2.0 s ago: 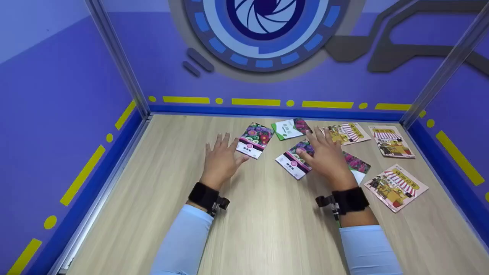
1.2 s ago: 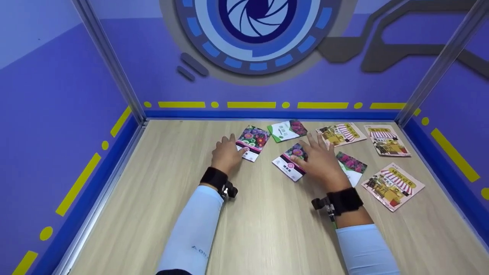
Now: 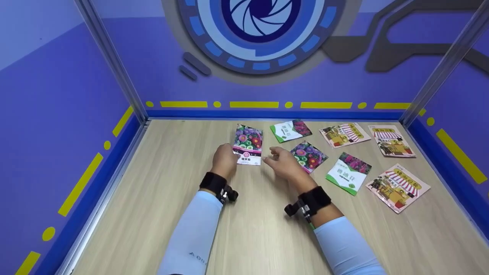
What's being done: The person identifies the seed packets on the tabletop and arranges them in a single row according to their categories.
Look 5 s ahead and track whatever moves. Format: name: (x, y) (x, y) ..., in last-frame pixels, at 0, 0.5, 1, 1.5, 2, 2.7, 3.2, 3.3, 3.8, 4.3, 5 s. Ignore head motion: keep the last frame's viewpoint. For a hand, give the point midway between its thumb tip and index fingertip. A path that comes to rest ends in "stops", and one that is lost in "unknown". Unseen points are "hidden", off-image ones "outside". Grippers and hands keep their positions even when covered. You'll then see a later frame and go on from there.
pink and purple flower seed packet: (248, 144) (253, 141) (261, 134) (267, 132) (270, 131) (271, 131) (271, 132) (271, 132) (270, 133) (250, 141) (211, 155)
left hand: (239, 158) (243, 156) (249, 152) (254, 152) (255, 153) (256, 153) (257, 155) (257, 155) (257, 153) (237, 152) (197, 163)
right hand: (270, 155) (274, 150) (281, 140) (286, 139) (288, 139) (290, 140) (292, 139) (292, 140) (290, 141) (292, 144) (300, 165)

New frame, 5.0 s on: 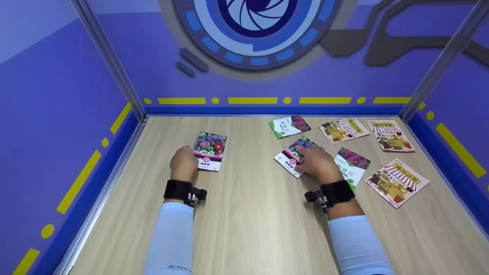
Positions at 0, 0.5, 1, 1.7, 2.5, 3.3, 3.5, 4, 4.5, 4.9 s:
pink and purple flower seed packet: (209, 151) (208, 152) (186, 150) (170, 152) (166, 152) stops
pink and purple flower seed packet: (299, 157) (299, 157) (299, 157) (299, 157) (297, 156) (277, 163) (271, 164) (262, 165) (258, 166) (253, 166)
left hand: (195, 160) (217, 161) (196, 161) (178, 165) (184, 156) (238, 165) (250, 171) (257, 178) (256, 178) (261, 177)
right hand: (299, 161) (299, 160) (299, 161) (299, 161) (299, 161) (282, 171) (277, 173) (272, 173) (273, 176) (271, 177)

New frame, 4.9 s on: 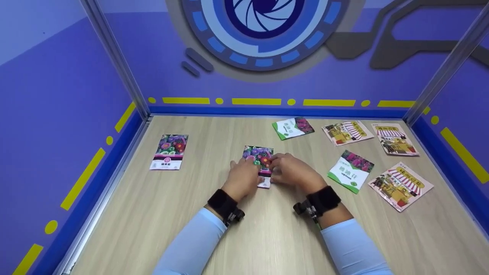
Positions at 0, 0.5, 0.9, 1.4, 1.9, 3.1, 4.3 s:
pink and purple flower seed packet: (257, 167) (239, 160) (222, 157) (207, 153) (200, 152) stops
left hand: (264, 178) (248, 173) (232, 169) (216, 164) (209, 163) (233, 163) (245, 175)
right hand: (274, 178) (276, 178) (277, 177) (277, 178) (278, 178) (277, 177) (283, 148)

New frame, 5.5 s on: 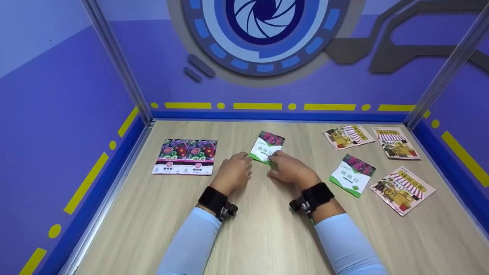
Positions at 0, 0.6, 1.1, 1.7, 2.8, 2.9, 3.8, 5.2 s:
green and white seed packet: (267, 147) (246, 155) (237, 157) (229, 157) stops
green and white seed packet: (352, 175) (352, 175) (352, 175) (352, 175) (352, 175) (352, 175) (344, 173) (270, 168)
left hand: (255, 168) (248, 170) (243, 171) (234, 172) (250, 173) (256, 176) (273, 190) (265, 182)
right hand: (271, 168) (257, 179) (251, 183) (245, 187) (315, 159) (322, 158) (346, 174) (271, 174)

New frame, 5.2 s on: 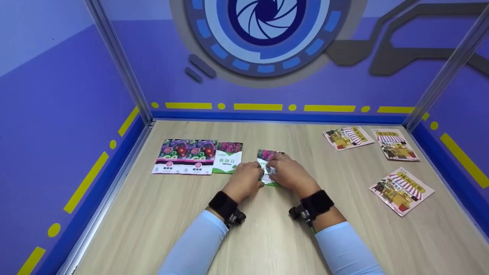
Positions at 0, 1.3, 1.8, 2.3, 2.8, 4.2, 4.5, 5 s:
green and white seed packet: (270, 168) (256, 159) stops
pink seed packet with market stall picture: (348, 137) (348, 137) (348, 137) (348, 137) (348, 137) (348, 137) (346, 138) (327, 146)
left hand: (265, 183) (248, 174) (241, 174) (248, 173) (254, 176) (278, 183) (277, 182) (270, 179)
right hand: (271, 174) (264, 181) (264, 182) (263, 184) (263, 183) (331, 157) (330, 158) (327, 161)

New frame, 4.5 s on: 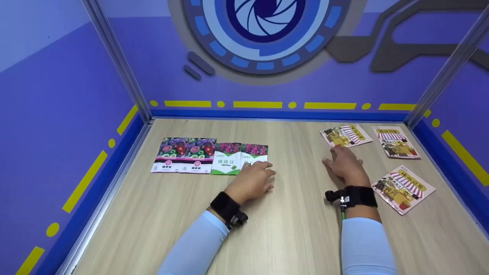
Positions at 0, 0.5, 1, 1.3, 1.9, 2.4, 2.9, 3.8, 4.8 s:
pink seed packet with market stall picture: (346, 136) (327, 144) (313, 150) (300, 154) (284, 158) stops
pink seed packet with market stall picture: (396, 142) (396, 142) (396, 142) (396, 142) (396, 142) (396, 142) (396, 142) (396, 142) (380, 143)
left hand: (277, 181) (270, 177) (267, 176) (267, 176) (262, 177) (262, 176) (263, 177) (266, 176) (273, 180)
right hand: (330, 156) (327, 159) (317, 163) (304, 166) (289, 170) (286, 171) (289, 169) (357, 155) (362, 159)

